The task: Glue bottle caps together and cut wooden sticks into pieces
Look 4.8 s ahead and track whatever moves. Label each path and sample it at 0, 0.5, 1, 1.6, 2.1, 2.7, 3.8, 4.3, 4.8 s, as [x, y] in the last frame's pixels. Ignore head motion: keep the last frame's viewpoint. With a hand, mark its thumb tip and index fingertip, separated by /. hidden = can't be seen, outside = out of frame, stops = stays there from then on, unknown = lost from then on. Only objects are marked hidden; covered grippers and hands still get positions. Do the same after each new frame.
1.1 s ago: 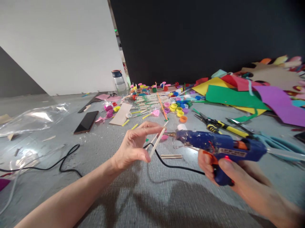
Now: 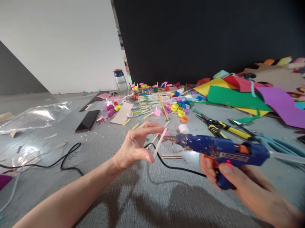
blue hot glue gun: [222, 149] [222, 151] [221, 153] [223, 157] [222, 160] [222, 161] stops
right hand: [218, 162]/[211, 177] [219, 167]/[212, 181] [220, 166]/[210, 180] [219, 173]/[212, 183] [218, 177]/[205, 180] [218, 180]/[204, 187] [217, 178]/[206, 180] [217, 180]/[204, 180] [220, 181]/[204, 180]

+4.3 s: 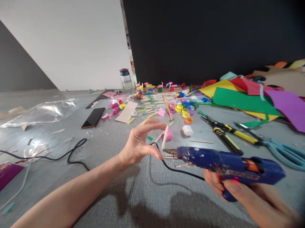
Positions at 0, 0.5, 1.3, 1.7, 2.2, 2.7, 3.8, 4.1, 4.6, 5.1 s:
blue hot glue gun: [229, 165] [229, 165] [233, 161] [226, 141] [168, 133] hidden [123, 132] stops
short wooden stick: [164, 140] [164, 140] [164, 141] [160, 134] [100, 104] [65, 119] [152, 169] [157, 170] [164, 173] [167, 174]
short wooden stick: [174, 159] [174, 159] [174, 159] [174, 159] [174, 159] hidden [172, 158] [175, 156] [173, 175] [171, 176]
left hand: [158, 166]/[166, 128] [158, 165]/[167, 128] [161, 164]/[167, 129] [159, 151]/[162, 125] [91, 119]/[109, 93] [43, 139]/[76, 106] [152, 209]/[154, 149] [163, 208]/[157, 150] [170, 208]/[164, 153] [176, 209]/[166, 155]
right hand: [221, 182]/[208, 181] [224, 183]/[207, 181] [228, 176]/[215, 186] [247, 143]/[209, 154] [166, 117]/[161, 138] unknown

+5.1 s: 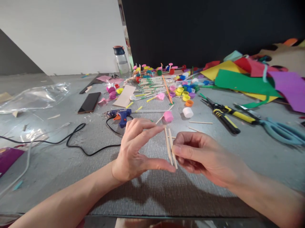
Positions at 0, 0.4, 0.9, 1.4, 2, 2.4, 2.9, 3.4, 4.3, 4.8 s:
short wooden stick: [169, 146] [169, 146] [169, 147] [169, 148] [169, 150] [169, 150] [171, 144] [170, 141] [161, 134] [159, 136]
short wooden stick: [173, 148] [173, 146] [172, 147] [172, 148] [172, 150] [172, 150] [173, 144] [172, 141] [163, 134] [160, 136]
left hand: [177, 175]/[168, 129] [178, 175]/[169, 129] [178, 175]/[169, 129] [177, 177]/[171, 129] [175, 180]/[173, 131] [174, 178]/[173, 133] [174, 167]/[177, 128] [173, 163]/[175, 127] [164, 148]/[165, 125] [162, 144]/[163, 125]
right hand: [171, 149]/[181, 153] [172, 145]/[182, 155] [171, 145]/[181, 155] [169, 148]/[180, 155] [168, 153]/[178, 157] [171, 140]/[176, 151] [171, 132]/[178, 140] [173, 127]/[180, 137] [179, 137]/[180, 139] [183, 135]/[184, 139]

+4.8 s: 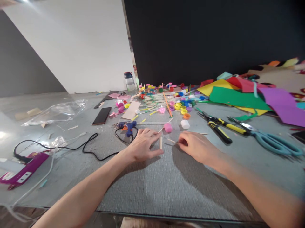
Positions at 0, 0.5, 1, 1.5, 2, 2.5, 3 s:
short wooden stick: [173, 142] [164, 146] [127, 114] [148, 132] [150, 131] [129, 120] [102, 104]
left hand: [162, 152]/[163, 135] [165, 150]/[164, 151] [130, 120]/[132, 120] [151, 140]/[150, 140] [150, 139]/[151, 141] unknown
right hand: [181, 143]/[182, 147] [166, 146]/[166, 151] [156, 131]/[161, 136] [162, 155]/[153, 140] [161, 152]/[154, 139] [160, 151]/[153, 138] [129, 130]/[134, 132]

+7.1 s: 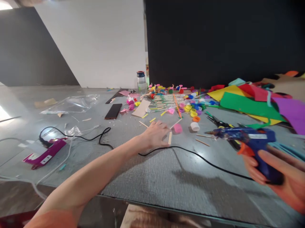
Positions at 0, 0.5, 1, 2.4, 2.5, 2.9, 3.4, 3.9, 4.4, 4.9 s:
blue hot glue gun: [251, 141] [243, 147] [248, 139] hidden hidden [211, 136] [212, 138] stops
short wooden stick: [170, 138] [170, 137] [171, 134] [158, 131] [159, 132] [163, 135] stops
short wooden stick: [171, 138] [171, 137] [172, 134] [160, 131] [160, 132] [164, 135] stops
left hand: [168, 145]/[170, 133] [171, 146]/[173, 134] [171, 144]/[175, 129] [161, 144]/[161, 120] [162, 146]/[162, 120] [164, 150]/[165, 123] [166, 154]/[167, 126] [167, 155]/[167, 126] [167, 155]/[167, 126] [165, 155]/[162, 125]
right hand: [254, 153]/[251, 153] [253, 160]/[243, 158] [249, 154]/[251, 154] unknown

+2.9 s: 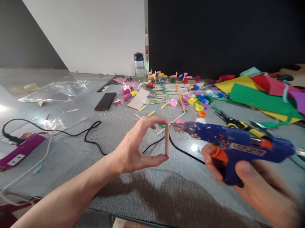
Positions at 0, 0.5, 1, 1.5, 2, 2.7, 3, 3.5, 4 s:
blue hot glue gun: [238, 144] [240, 147] [240, 146] [239, 145] [238, 147] [237, 148] stops
left hand: [166, 157]/[169, 121] [168, 163]/[173, 126] [170, 165]/[174, 127] [170, 164]/[173, 127] [167, 164]/[166, 125] [166, 162]/[165, 122] stops
right hand: [230, 160]/[209, 154] [233, 165]/[218, 162] [234, 167]/[217, 163] [230, 163]/[214, 159] [230, 164]/[213, 162] [229, 166]/[213, 164] [229, 166]/[213, 167] [228, 167]/[212, 168] [226, 167]/[212, 164]

